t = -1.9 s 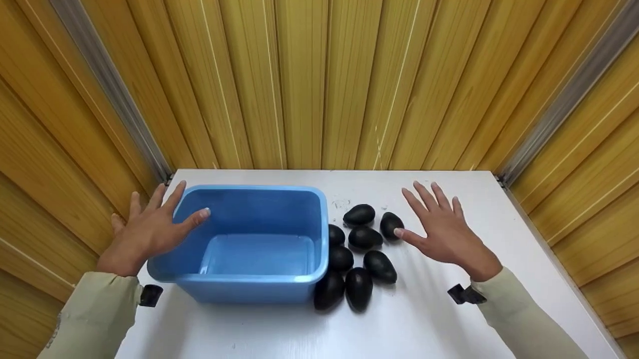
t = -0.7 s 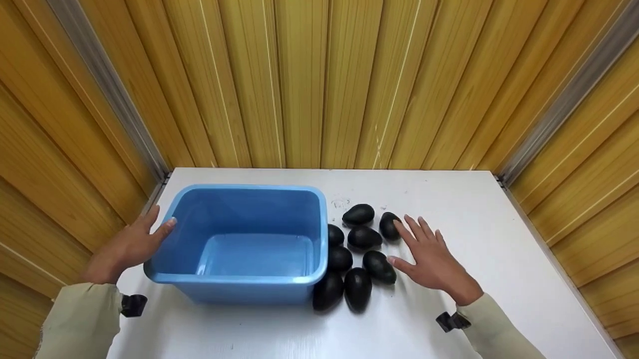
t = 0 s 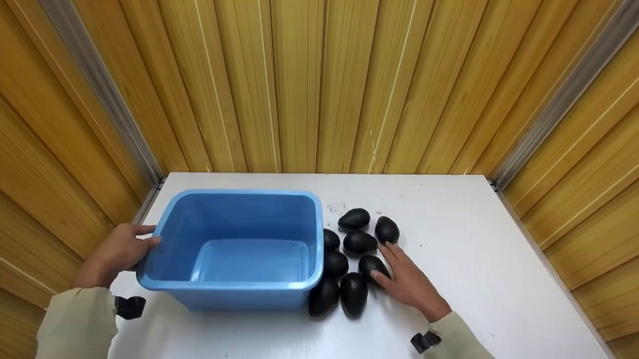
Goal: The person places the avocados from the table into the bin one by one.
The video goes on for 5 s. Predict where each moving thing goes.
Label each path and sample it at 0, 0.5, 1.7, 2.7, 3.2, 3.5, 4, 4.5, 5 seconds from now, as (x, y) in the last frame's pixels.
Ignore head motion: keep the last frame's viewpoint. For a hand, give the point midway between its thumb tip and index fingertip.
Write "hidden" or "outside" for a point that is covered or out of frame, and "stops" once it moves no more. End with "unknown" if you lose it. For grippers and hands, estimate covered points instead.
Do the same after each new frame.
dark avocado: (373, 269) (372, 268) (372, 270) (374, 265) (376, 263) (377, 260) (376, 257) (373, 249) (367, 243)
right hand: (381, 261) (376, 264) (375, 268) (379, 263) (379, 261) (380, 258) (378, 256) (374, 247) (370, 241)

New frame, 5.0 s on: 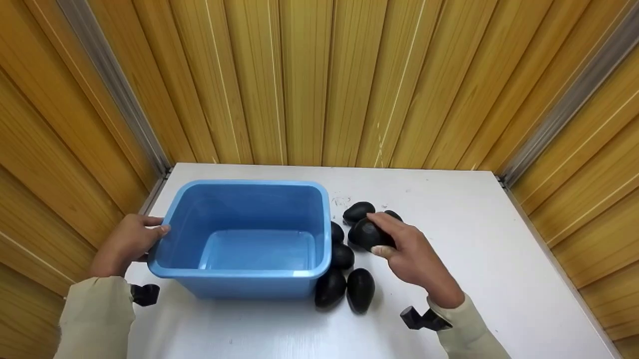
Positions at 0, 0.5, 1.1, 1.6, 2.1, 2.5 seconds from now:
dark avocado: (371, 235) (365, 229) (356, 222) (347, 216) (336, 210) (329, 206)
right hand: (375, 234) (368, 228) (357, 223) (347, 217) (336, 212) (328, 207)

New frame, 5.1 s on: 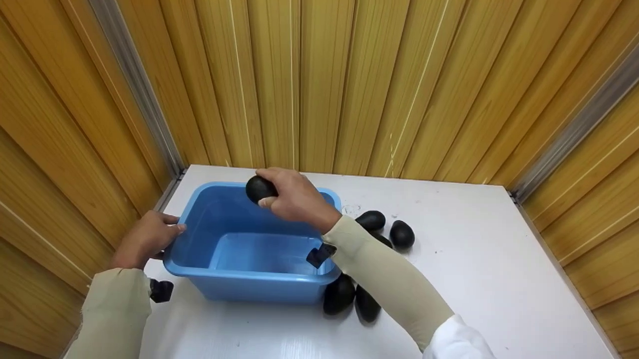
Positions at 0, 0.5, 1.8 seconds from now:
dark avocado: (262, 190) (251, 189) (233, 187)
right hand: (261, 190) (250, 189) (234, 186)

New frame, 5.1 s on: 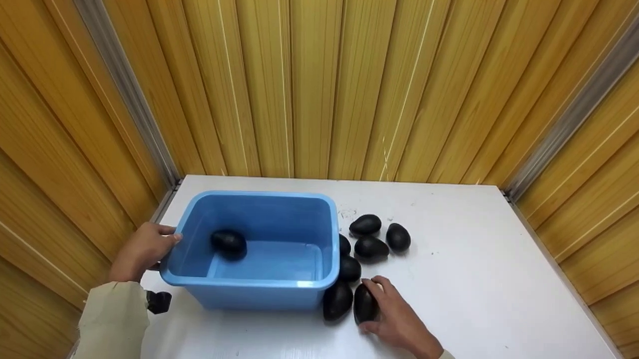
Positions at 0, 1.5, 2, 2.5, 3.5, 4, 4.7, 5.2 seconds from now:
dark avocado: (365, 304) (372, 302) (371, 296) (364, 287) (348, 268) (338, 259) (318, 248) (302, 239)
right hand: (366, 306) (363, 305) (362, 297) (356, 287) (339, 270) (328, 263) (309, 254) (292, 246)

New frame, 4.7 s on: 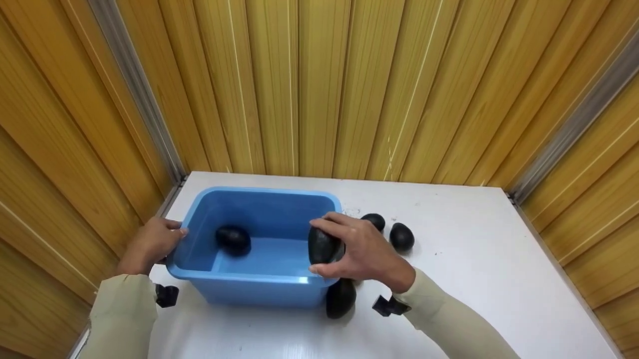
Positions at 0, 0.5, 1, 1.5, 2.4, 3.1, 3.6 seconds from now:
dark avocado: (323, 244) (307, 235) (293, 227) (275, 219) (250, 215) (235, 216) (245, 263)
right hand: (314, 250) (297, 242) (284, 234) (266, 225) (240, 221) (225, 221) (237, 206)

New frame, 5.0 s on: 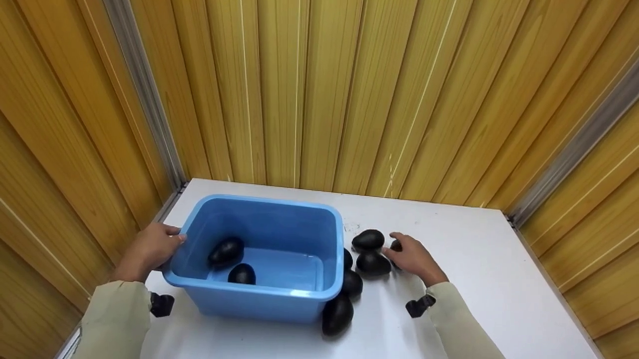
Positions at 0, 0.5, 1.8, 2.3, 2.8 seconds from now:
dark avocado: (398, 250) (401, 253) (403, 251) (404, 239) (398, 234)
right hand: (393, 244) (401, 256) (398, 248) (398, 240) (391, 236)

